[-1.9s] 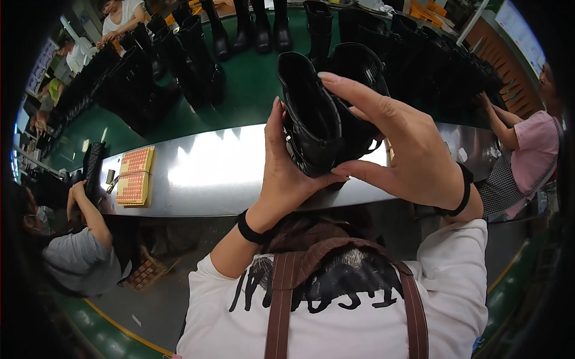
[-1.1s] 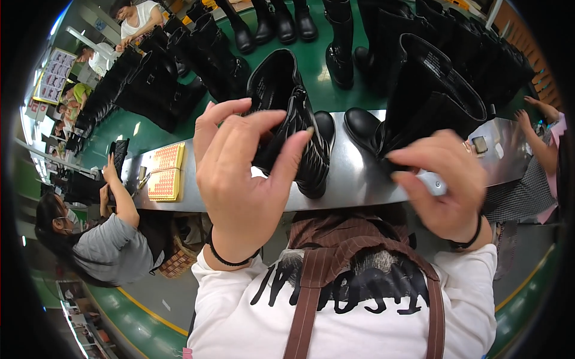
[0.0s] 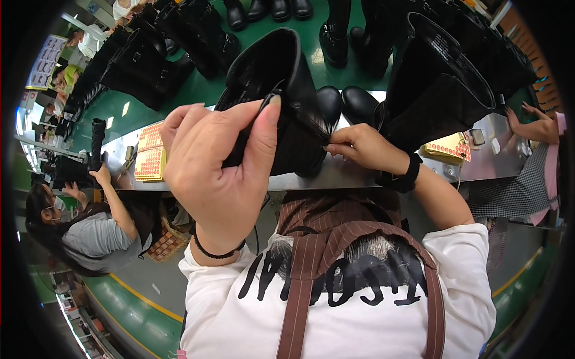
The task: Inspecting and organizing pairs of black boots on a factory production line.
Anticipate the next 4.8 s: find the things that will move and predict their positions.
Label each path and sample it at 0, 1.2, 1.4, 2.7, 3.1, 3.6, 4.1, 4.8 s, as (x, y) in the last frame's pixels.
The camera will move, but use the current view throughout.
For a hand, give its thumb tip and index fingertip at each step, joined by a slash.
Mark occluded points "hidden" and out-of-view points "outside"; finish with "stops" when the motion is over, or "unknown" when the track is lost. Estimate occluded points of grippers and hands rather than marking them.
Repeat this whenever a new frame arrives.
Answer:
tall black quilted boot: (280, 108) (258, 98) (261, 100) (261, 103) (257, 97) (257, 97) (257, 97) (243, 108)
tall black quilted boot: (427, 90) (427, 90) (427, 90) (427, 90) (433, 107) (425, 99) (423, 88) (411, 103)
left hand: (276, 107)/(259, 107) (248, 96)/(168, 86) (282, 135)/(204, 123) (291, 167)/(273, 159) (358, 156)/(354, 145) (375, 147)/(372, 151) (405, 85)/(414, 118) (303, 140)/(295, 123)
right hand: (327, 152)/(333, 148) (316, 136)/(321, 118) (312, 151)/(318, 143) (456, 156)/(484, 117) (464, 121)/(495, 131) (393, 164)/(397, 138) (383, 158)/(388, 132) (363, 147)/(365, 127)

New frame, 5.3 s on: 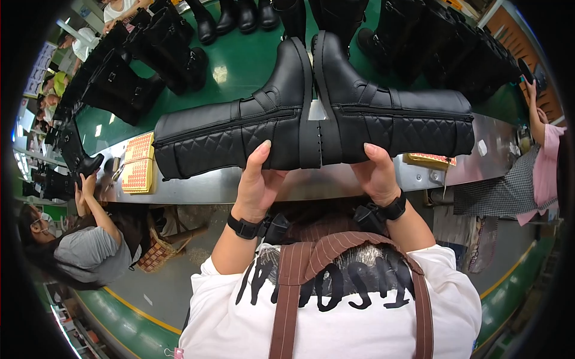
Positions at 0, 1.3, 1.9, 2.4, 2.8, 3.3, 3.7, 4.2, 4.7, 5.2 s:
tall black quilted boot: (243, 126) (314, 78) (274, 55) (277, 62) (281, 64) (395, 182) (365, 135) hidden outside outside
tall black quilted boot: (386, 117) (417, 91) (348, 52) (351, 57) (351, 55) (451, 123) (404, 167) hidden outside outside
left hand: (263, 143)/(287, 131) (271, 131)/(298, 124) (254, 134)/(278, 117) (253, 133)/(278, 114) (254, 131)/(289, 112) (285, 139)/(312, 134) (294, 147)/(312, 136) (251, 86)/(278, 81) (267, 109)/(278, 107) (266, 107)/(277, 107)
right hand: (368, 148)/(340, 137) (370, 129)/(348, 121) (388, 123)/(361, 111) (386, 122)/(360, 111) (365, 140)/(349, 117) unknown

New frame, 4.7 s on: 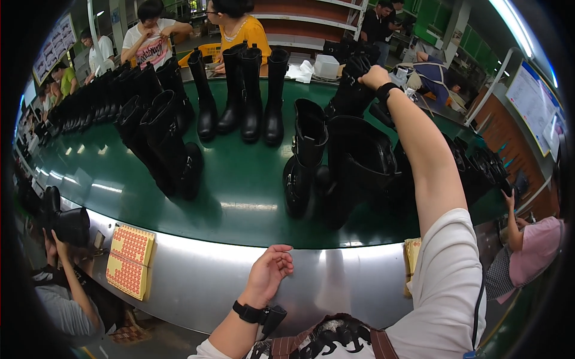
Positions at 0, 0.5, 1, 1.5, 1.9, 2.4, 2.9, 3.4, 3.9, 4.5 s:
tall black quilted boot: (346, 94) (346, 91) (371, 117) stops
tall black quilted boot: (362, 90) (364, 90) (373, 116) stops
tall black buckled boot: (402, 171) (402, 171) (402, 171) (400, 170) (443, 230) (369, 247) (328, 260) (374, 291) (321, 325) (287, 277)
tall black buckled boot: (438, 188) (438, 188) (438, 188) (421, 187) (463, 235) (451, 281) (435, 251) (456, 279) stops
left hand: (277, 251)/(287, 249) (277, 249)/(287, 249) (273, 241)/(285, 242) (273, 241)/(283, 242) (359, 293)/(347, 250) (384, 301)/(367, 255) (347, 321)/(335, 284) (393, 336)/(410, 322) outside (332, 339)/(271, 338)
right hand: (359, 74)/(371, 67) (363, 73)/(368, 60) (441, 182)/(438, 147) (417, 159)/(427, 146) (473, 231)/(486, 209) (432, 323)/(485, 296) (415, 280)/(417, 270) (390, 298)/(390, 282) (371, 284)/(361, 287) (332, 318)/(333, 309)

